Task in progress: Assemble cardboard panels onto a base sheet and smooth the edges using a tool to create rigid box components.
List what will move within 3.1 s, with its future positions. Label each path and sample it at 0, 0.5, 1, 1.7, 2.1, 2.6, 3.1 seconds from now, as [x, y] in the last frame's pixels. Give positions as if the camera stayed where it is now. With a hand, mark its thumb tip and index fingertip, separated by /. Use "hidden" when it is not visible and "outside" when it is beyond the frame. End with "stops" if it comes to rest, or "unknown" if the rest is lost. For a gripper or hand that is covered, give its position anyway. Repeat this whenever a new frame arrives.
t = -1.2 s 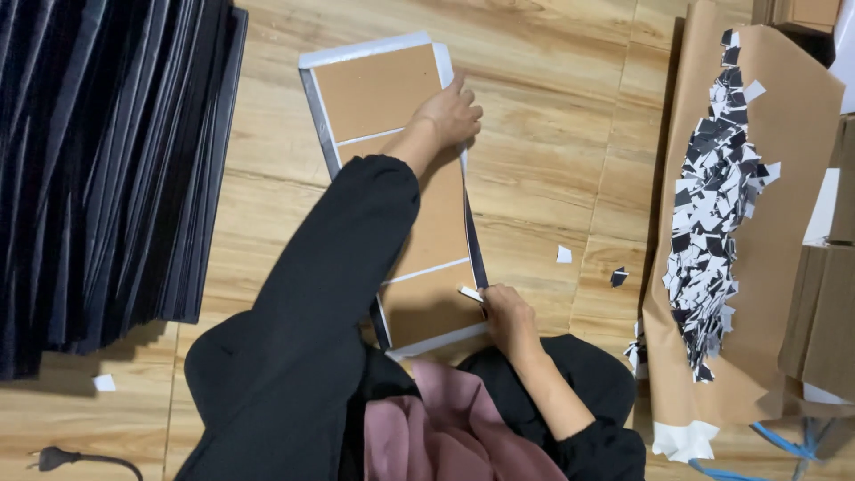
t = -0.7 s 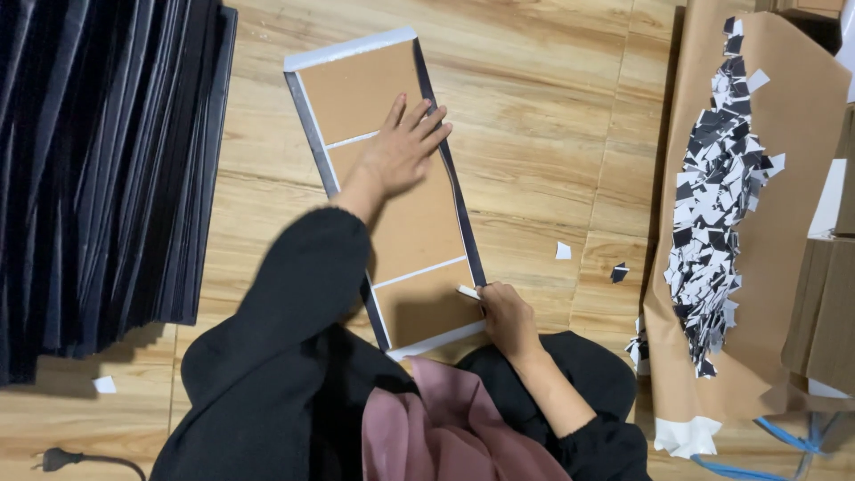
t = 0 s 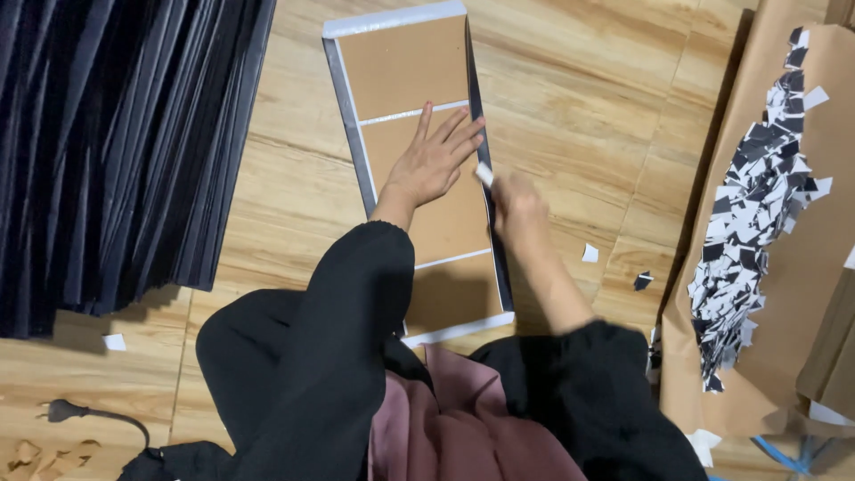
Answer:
three-panel cardboard sheet with black folded edges: [418, 184] [424, 184] [423, 188] [423, 186] [416, 225] [418, 222] [410, 222]
small white smoothing tool: [486, 176] [489, 272] [499, 274] [476, 193] [485, 262] [457, 73] [413, 65]
left hand: [456, 164]/[483, 138] [458, 165]/[485, 139] [458, 158]/[480, 142] [452, 159]/[473, 116] [432, 196]/[427, 154] [450, 187]/[452, 143] [445, 182]/[443, 144]
right hand: [497, 198]/[496, 198] [516, 293]/[507, 293] [513, 286]/[512, 290] [488, 207]/[489, 208] [490, 275]/[493, 270] [459, 93]/[464, 70] [427, 84]/[421, 72]

